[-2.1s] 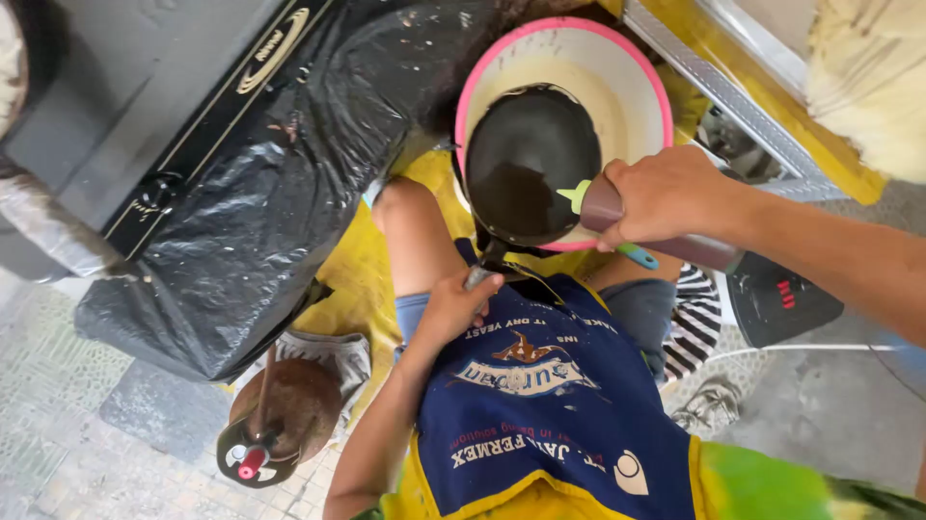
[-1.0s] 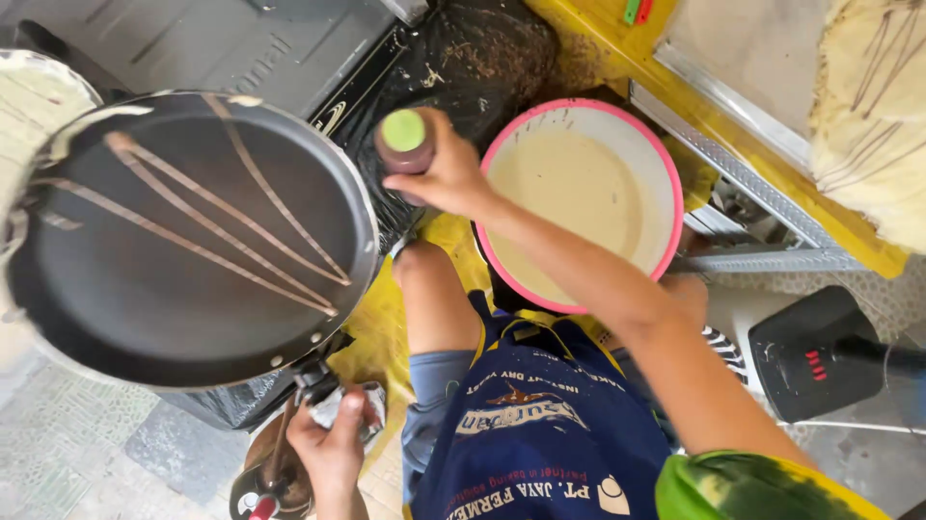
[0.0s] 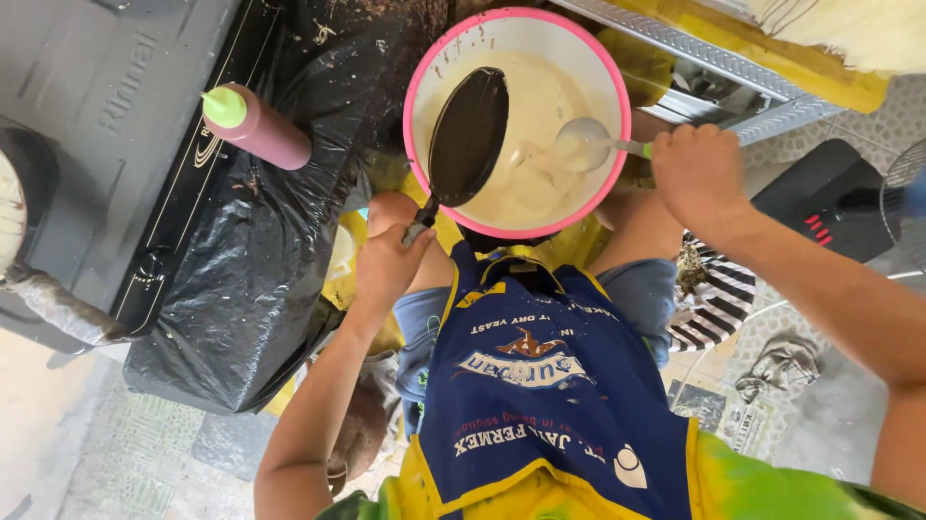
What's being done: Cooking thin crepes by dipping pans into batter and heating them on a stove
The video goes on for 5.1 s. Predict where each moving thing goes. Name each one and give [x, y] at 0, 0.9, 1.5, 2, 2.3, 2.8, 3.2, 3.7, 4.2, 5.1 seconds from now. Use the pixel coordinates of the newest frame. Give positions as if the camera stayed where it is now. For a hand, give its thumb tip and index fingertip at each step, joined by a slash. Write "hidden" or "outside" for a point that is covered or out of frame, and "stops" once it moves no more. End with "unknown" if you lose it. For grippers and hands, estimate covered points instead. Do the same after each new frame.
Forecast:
black crepe pan with wrapped handle: [467, 137] [445, 100] [509, 85] [540, 134] [556, 126] [556, 125] [565, 134] [560, 136] [511, 125] [507, 129]
ladle with green handle: [615, 146] [550, 71] [549, 122] [601, 114] [629, 114] [656, 99] [638, 98] [617, 101] [617, 161] [597, 215]
left hand: [433, 234]/[405, 245] [414, 193]/[430, 219] [471, 173]/[485, 204] [491, 218]/[478, 235] [506, 236]/[497, 248] [507, 239]/[505, 253] [515, 244]/[516, 261] [510, 242]/[511, 258] [451, 235]/[425, 237] [484, 228]/[481, 245]
right hand: [670, 154]/[673, 153] [652, 132]/[630, 92] [643, 175]/[619, 141] [660, 184]/[662, 146] [710, 210]/[706, 149] [724, 189]/[724, 138] [699, 194]/[706, 137] [675, 182]/[677, 144] [659, 204]/[662, 178] [431, 33]/[428, 18]

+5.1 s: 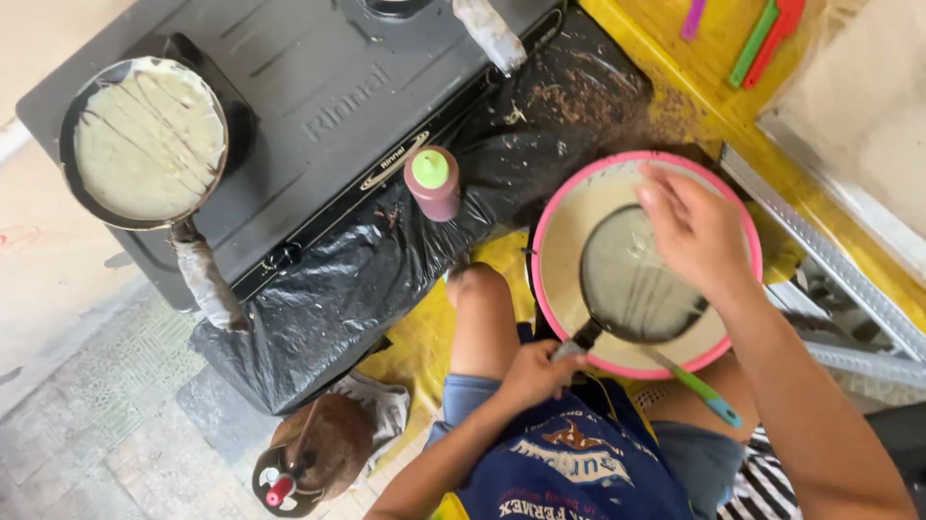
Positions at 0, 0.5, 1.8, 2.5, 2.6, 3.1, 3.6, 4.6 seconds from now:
black crepe pan with wrapped handle: [645, 274] outside [478, 67] stops
black crepe pan with wrapped handle: [477, 20] outside outside [282, 206] [193, 253] [540, 278] [671, 329] [532, 244]
chocolate squeeze bottle with green cap: [434, 185] [434, 185] [434, 185] [434, 185] [434, 185] [648, 350] [775, 375] [443, 163]
left hand: [586, 358]/[573, 369] [520, 109]/[524, 129] [542, 244]/[541, 240] [447, 367]/[431, 348] [371, 398]/[358, 387] [508, 382]/[496, 396] [599, 404]/[585, 413] [502, 392]/[490, 401]
right hand: [647, 194]/[642, 172] outside outside [518, 237]/[501, 241] [441, 235]/[496, 160] [601, 373]/[615, 296] [733, 372]/[774, 314] [651, 343]/[658, 330]

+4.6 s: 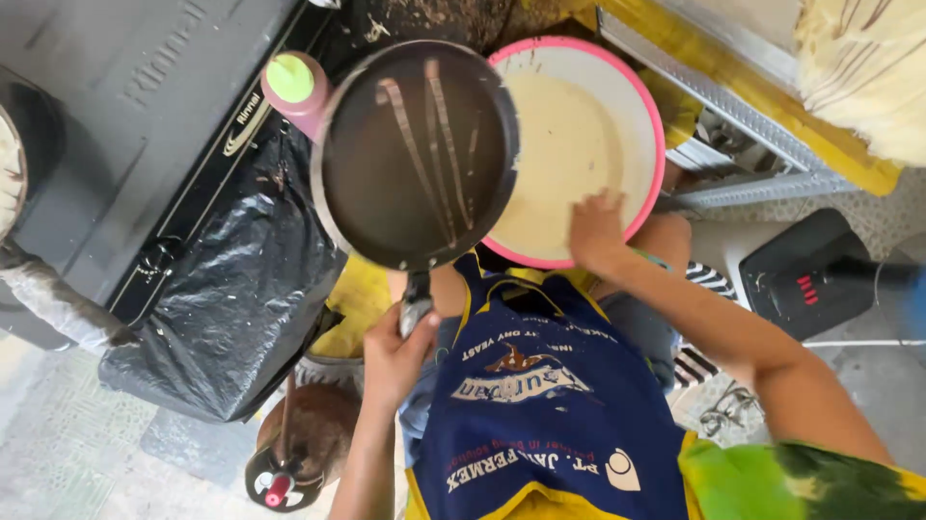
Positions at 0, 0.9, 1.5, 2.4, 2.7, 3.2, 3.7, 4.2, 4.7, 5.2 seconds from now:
black crepe pan with wrapped handle: [417, 153] [570, 151] [543, 137] [628, 188] [648, 176] [621, 162] [608, 169] [533, 174] [503, 198] outside
black crepe pan with wrapped handle: [9, 173] [9, 173] [9, 173] [9, 173] [9, 173] [9, 173] [9, 173] [9, 173] [9, 173] [40, 44]
ladle with green handle: [644, 257] [646, 186] [630, 128] [620, 170] [664, 165] [646, 159] [603, 232] [593, 251] [622, 258] [622, 258]
left hand: [437, 315]/[430, 328] [483, 217]/[466, 237] [478, 230]/[491, 249] [536, 245]/[517, 261] [534, 261]/[522, 273] [518, 243]/[503, 257] [482, 234]/[466, 224] [481, 238]/[479, 240] [436, 222]/[439, 231] [132, 232]/[165, 243]
right hand: [576, 228]/[580, 214] [709, 228]/[708, 199] [699, 190]/[696, 156] [663, 232]/[676, 202] [714, 241]/[731, 210] [683, 218]/[698, 192] [641, 257]/[633, 247] [586, 257]/[599, 229] [89, 315]/[110, 305] [29, 158]/outside

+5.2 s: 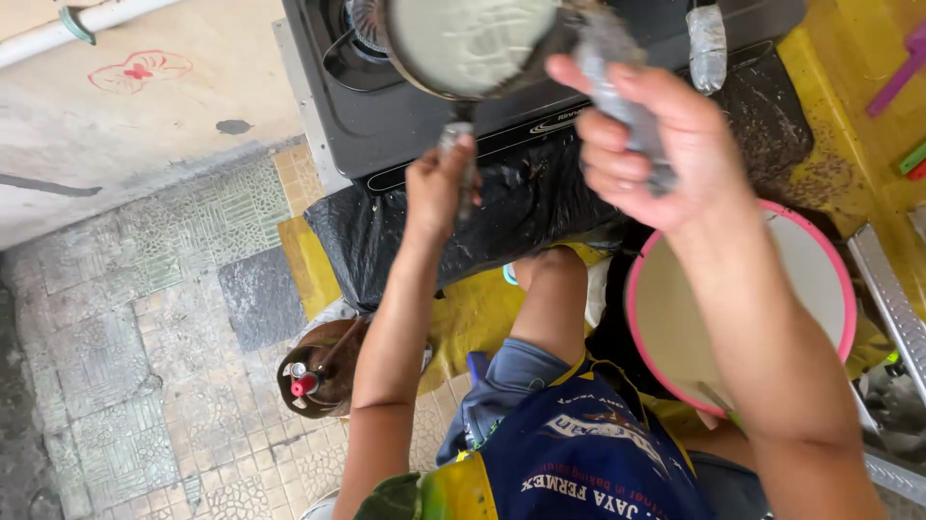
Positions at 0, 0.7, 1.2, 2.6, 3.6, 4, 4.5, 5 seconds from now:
black crepe pan with wrapped handle: [470, 29] hidden hidden [534, 67] stops
black crepe pan with wrapped handle: [586, 17] outside outside [695, 318] [495, 152] [596, 212] [703, 295] [732, 279]
chocolate squeeze bottle with green cap: [623, 143] [623, 143] [623, 143] [770, 410] [676, 192] [611, 148] stops
ladle with green handle: [716, 400] [716, 400] [716, 400] [716, 400] hidden hidden [798, 403] [832, 406]
right hand: [615, 81]/[554, 69] outside outside [728, 407]/[760, 361] [642, 209]/[709, 165] [645, 295]/[668, 265] [823, 442]/[821, 441] [888, 494]/[887, 454]

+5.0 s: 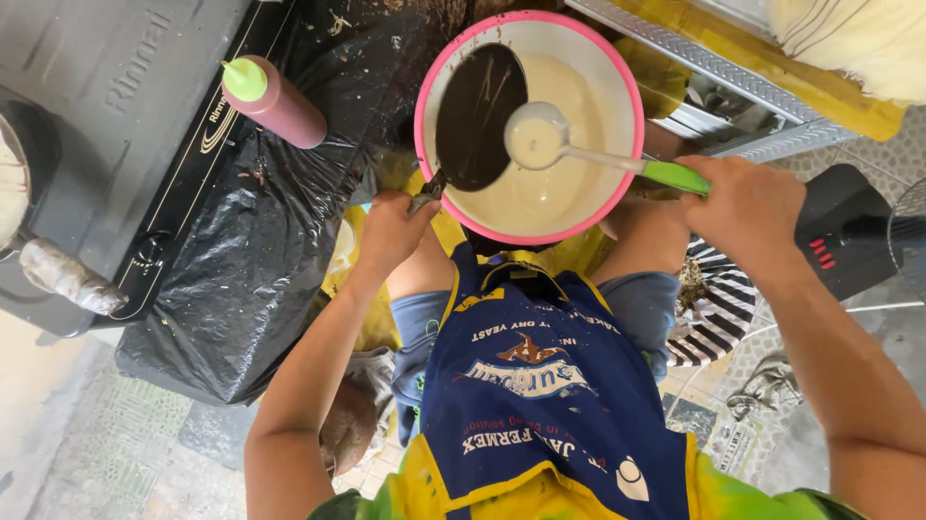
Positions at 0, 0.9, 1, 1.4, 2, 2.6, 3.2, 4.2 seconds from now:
black crepe pan with wrapped handle: [480, 117] [469, 81] [473, 71] [520, 141] [550, 125] [550, 122] [513, 118] [542, 136]
ladle with green handle: [611, 160] [553, 98] [563, 111] [578, 123] [634, 135] [643, 118] [633, 151] [587, 215]
left hand: [438, 202]/[409, 224] [465, 214]/[478, 228] [475, 202]/[487, 217] [483, 192]/[477, 217] [494, 236]/[483, 252] [496, 235]/[494, 251] [452, 223]/[422, 216] [452, 223]/[445, 216]
right hand: [697, 192]/[683, 158] [658, 157]/[635, 120] [663, 170]/[642, 135] [642, 184]/[643, 150] [700, 212]/[708, 171] [690, 196]/[704, 165] [673, 200]/[676, 177] [598, 225]/[606, 213]

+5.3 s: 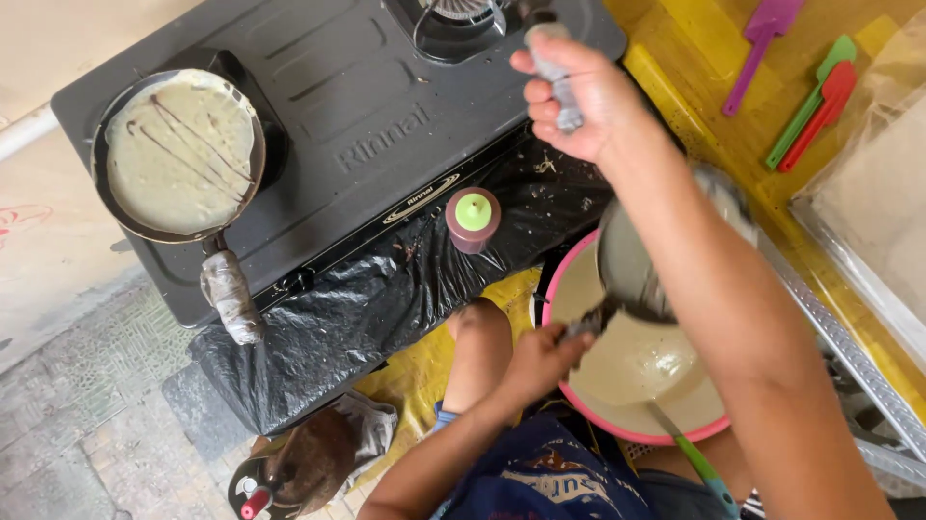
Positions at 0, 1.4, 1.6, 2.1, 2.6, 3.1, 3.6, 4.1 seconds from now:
black crepe pan with wrapped handle: [538, 17] outside outside [895, 236] [304, 312] [637, 441] [672, 446] [391, 282]
black crepe pan with wrapped handle: [658, 248] [533, 118] stops
chocolate squeeze bottle with green cap: [473, 220] [473, 220] [473, 220] [479, 217] [485, 214] [714, 433] outside [557, 236]
left hand: [588, 335]/[577, 351] [585, 334]/[593, 338] [607, 340]/[610, 342] [650, 413]/[624, 346] [380, 437]/[375, 442] [562, 451]/[539, 458] [588, 458]/[573, 461] [432, 441]/[435, 446]
right hand: [533, 46]/[519, 66] outside outside [689, 382]/[629, 391] [462, 236]/[501, 188] [683, 447]/[708, 380] [723, 500]/[747, 435] [525, 266]/[581, 196]

